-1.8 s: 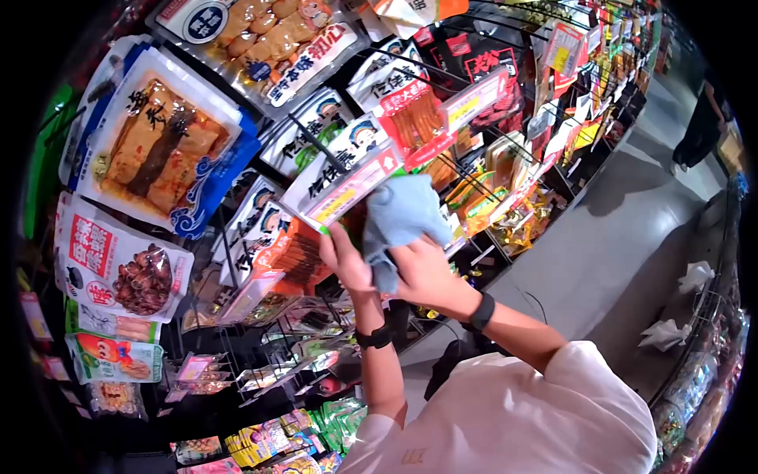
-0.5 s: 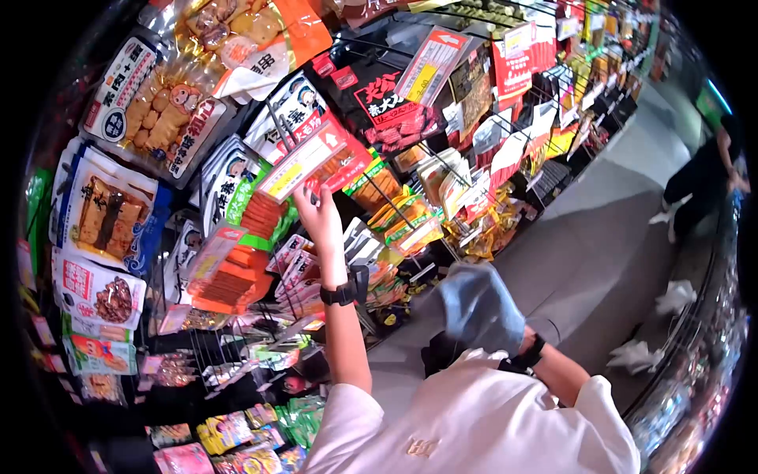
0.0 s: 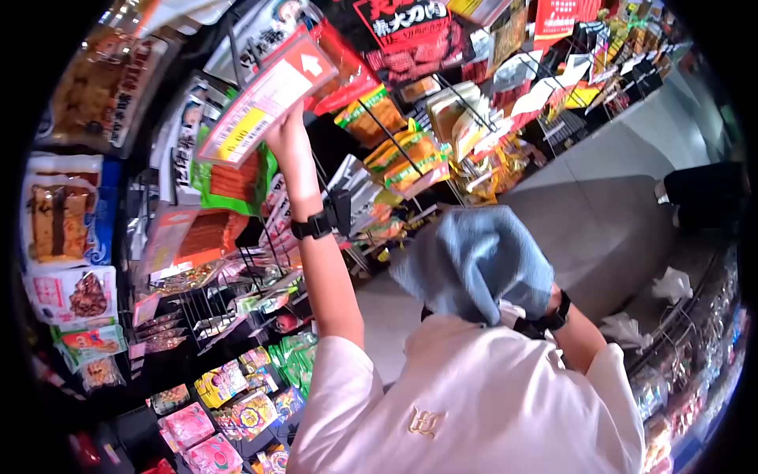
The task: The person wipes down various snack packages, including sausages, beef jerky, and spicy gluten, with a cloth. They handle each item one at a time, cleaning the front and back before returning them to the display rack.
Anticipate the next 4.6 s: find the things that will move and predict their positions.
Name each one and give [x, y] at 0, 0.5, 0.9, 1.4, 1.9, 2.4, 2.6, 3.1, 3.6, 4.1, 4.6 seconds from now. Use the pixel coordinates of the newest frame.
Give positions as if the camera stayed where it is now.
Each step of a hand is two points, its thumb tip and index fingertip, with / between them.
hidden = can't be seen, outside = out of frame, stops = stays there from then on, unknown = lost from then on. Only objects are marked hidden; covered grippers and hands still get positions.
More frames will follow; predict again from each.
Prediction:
blue cleaning cloth: [477, 263] [468, 235] [486, 211] [560, 174] [565, 198] [371, 258] [361, 267] [436, 265] [453, 246] [550, 173] [443, 226]
red and white sausage packet: [306, 65] [327, 82] [343, 126] [359, 164] [368, 187] [325, 255] [309, 252] [365, 212] [371, 180] [382, 195] [370, 187]
left hand: [304, 89]/[273, 81] [337, 100]/[323, 86] [327, 150]/[311, 127] [374, 226]/[354, 199] [400, 258]/[387, 235] [388, 289]/[364, 260] [391, 287]/[367, 261] [382, 257]/[368, 236] [382, 233]/[366, 214] [392, 243]/[380, 221] [410, 253]/[395, 229]
right hand: [492, 260]/[481, 232] [478, 241]/[466, 214] [504, 225]/[487, 195] [572, 212]/[551, 176] [494, 278]/[481, 222] [367, 310]/[365, 281] [371, 315]/[364, 289] [436, 236]/[414, 211] [483, 209]/[448, 203] [574, 198]/[533, 164] [442, 238]/[427, 206]

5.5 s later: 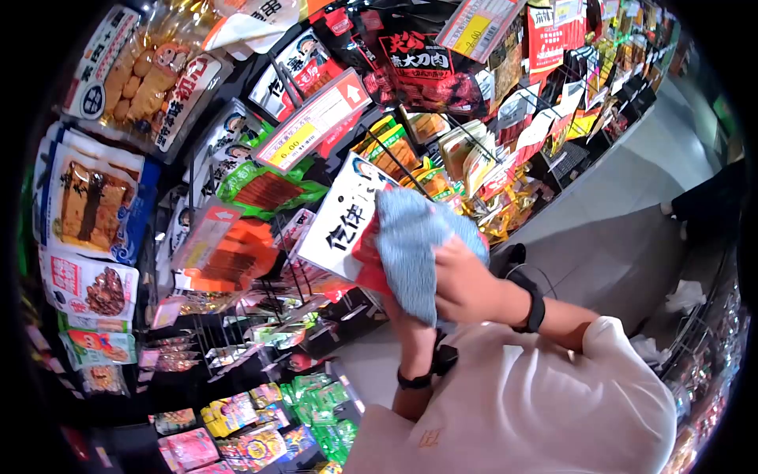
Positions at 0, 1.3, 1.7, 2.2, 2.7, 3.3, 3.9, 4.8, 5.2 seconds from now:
blue cleaning cloth: [417, 246] [436, 257] [451, 239] [442, 179] [437, 170] [439, 165] [497, 146] [614, 142] [628, 124]
red and white sausage packet: [370, 235] [379, 213] [375, 186] [354, 164] [357, 157] [350, 152] [357, 115] stops
left hand: [414, 278]/[393, 257] [426, 264]/[415, 245] [371, 218]/[365, 207] [355, 199]/[346, 190] [356, 191]/[347, 182] [347, 184]/[340, 178] [375, 174]/[350, 167] [624, 128]/[621, 132] [543, 72]/[514, 67]
right hand: [428, 285]/[406, 259] [439, 305]/[415, 245] [436, 221]/[424, 199] [421, 184]/[414, 165] [419, 166]/[412, 155] [415, 156]/[406, 149] [489, 128]/[468, 106] [591, 140]/[578, 139] [627, 104]/[611, 93]

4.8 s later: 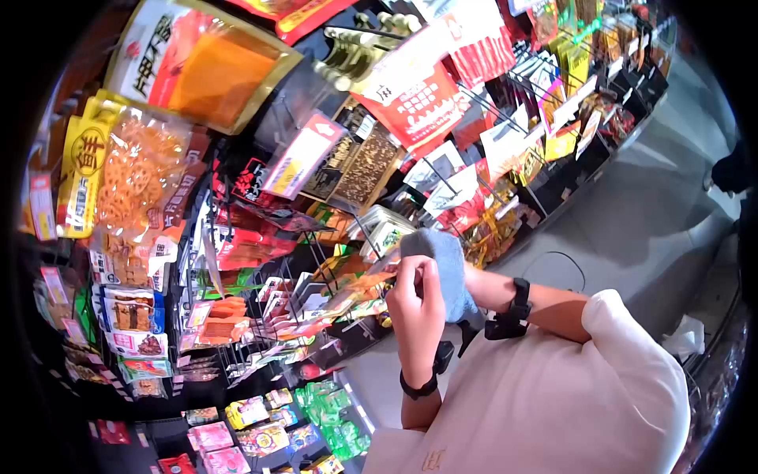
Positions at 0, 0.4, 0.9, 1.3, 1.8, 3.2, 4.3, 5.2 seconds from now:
blue cleaning cloth: [441, 267] [463, 241] [497, 254] [537, 235] [456, 236] [467, 309] [466, 302] [435, 291]
black and gold beef jerky packet: [361, 160] [361, 160] [360, 153] [387, 182] [403, 234] [398, 278] [395, 279] [379, 270]
left hand: [427, 265]/[431, 266] [346, 205]/[326, 202] [355, 179]/[353, 178] [362, 206]/[356, 201] [420, 281]/[420, 284] [410, 315]/[417, 288] [367, 287]/[381, 282] [376, 328]/[396, 324]
right hand: [416, 263]/[405, 259] [476, 206]/[443, 199] [523, 223]/[493, 204] [512, 211]/[519, 199] [436, 302]/[423, 274] [455, 344]/[435, 323] [466, 309]/[442, 294] [418, 333]/[398, 311]

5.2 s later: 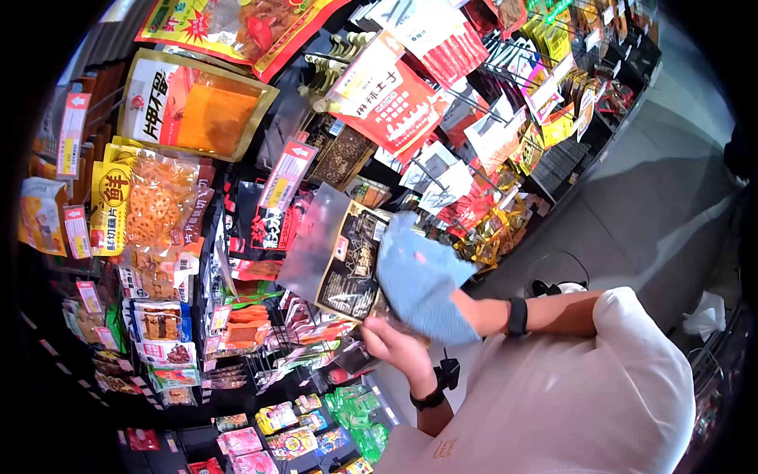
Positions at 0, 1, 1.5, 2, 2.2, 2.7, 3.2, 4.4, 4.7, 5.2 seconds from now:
blue cleaning cloth: [423, 282] [486, 279] [503, 255] [519, 207] [521, 202] [450, 257] [474, 249] [438, 200] [440, 200] [452, 193]
black and gold beef jerky packet: [353, 261] [414, 243] [440, 246] [436, 243] [407, 238] [380, 244] [402, 230] [387, 198] [386, 195] [375, 196]
left hand: [368, 317]/[388, 314] [442, 282]/[424, 261] [416, 288]/[409, 276] [422, 291]/[412, 273] [423, 293]/[408, 279] [416, 290]/[398, 272] [429, 289]/[426, 258] [357, 242]/[351, 232] [346, 241]/[343, 229] [293, 194]/[302, 190]
right hand: [410, 322]/[389, 302] [448, 264]/[425, 252] [465, 224]/[441, 215] [506, 197]/[492, 174] [500, 232]/[493, 200] [436, 286]/[421, 267] [454, 242]/[439, 232] [419, 197]/[429, 181] [427, 203]/[427, 183] [433, 190]/[443, 170]

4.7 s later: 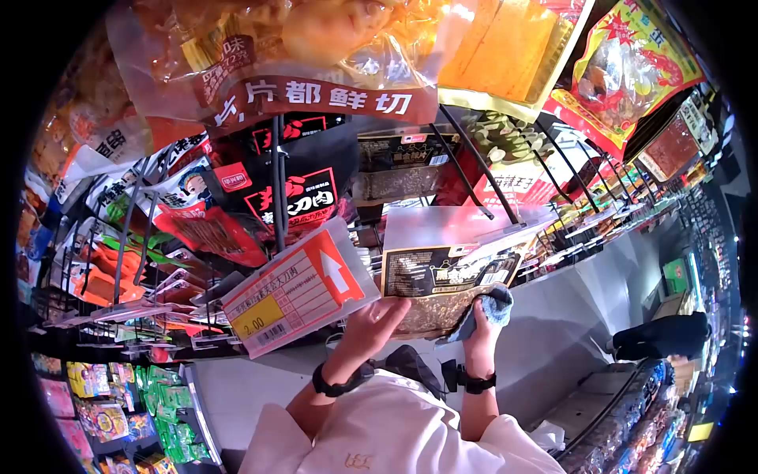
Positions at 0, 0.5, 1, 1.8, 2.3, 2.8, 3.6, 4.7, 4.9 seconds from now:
blue cleaning cloth: [488, 309] [499, 309] [493, 297] [541, 289] [591, 301] [588, 301] [568, 304] [601, 330] [599, 332]
black and gold beef jerky packet: [448, 273] [456, 274] [445, 270] [445, 219] stops
left hand: [403, 303]/[402, 284] [445, 230]/[447, 230] [432, 216]/[434, 224] [415, 241]/[386, 223] [584, 316]/[589, 305] [597, 309]/[596, 307] [583, 324]/[581, 321] [546, 195]/[534, 183] [559, 204]/[552, 190]
right hand: [470, 301]/[485, 287] [485, 296]/[498, 284] [481, 283]/[491, 271] [570, 294]/[549, 275] [602, 307]/[584, 293] [579, 308]/[569, 299] [554, 299]/[545, 296] [600, 317]/[603, 314] [600, 317]/[602, 314]

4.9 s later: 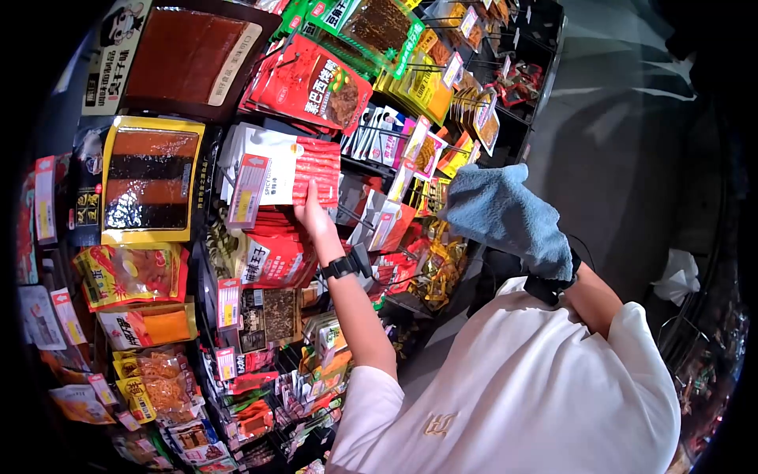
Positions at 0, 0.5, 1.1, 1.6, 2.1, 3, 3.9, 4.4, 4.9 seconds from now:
blue cleaning cloth: [507, 217] [522, 214] [475, 227] [457, 237] [453, 240] [497, 212] [493, 243] [449, 232] [429, 247]
white and red spicy gluten packet: [290, 172] [311, 180] [415, 202] [390, 217] [381, 234] [386, 224] [387, 217] [388, 207] [345, 217]
left hand: [312, 176]/[304, 171] [323, 196]/[314, 185] [472, 250]/[457, 235] [456, 259]/[422, 237] [456, 269]/[420, 248] [407, 264]/[394, 242] [384, 234]/[397, 237] [441, 268]/[426, 255] [369, 245]/[375, 244]
right hand: [489, 195]/[483, 190] [495, 189]/[488, 176] [449, 254]/[438, 224] [443, 256]/[431, 225] [444, 261]/[429, 232] [484, 240]/[470, 203] [455, 293]/[431, 222] [436, 288]/[414, 265] [431, 289]/[410, 273]

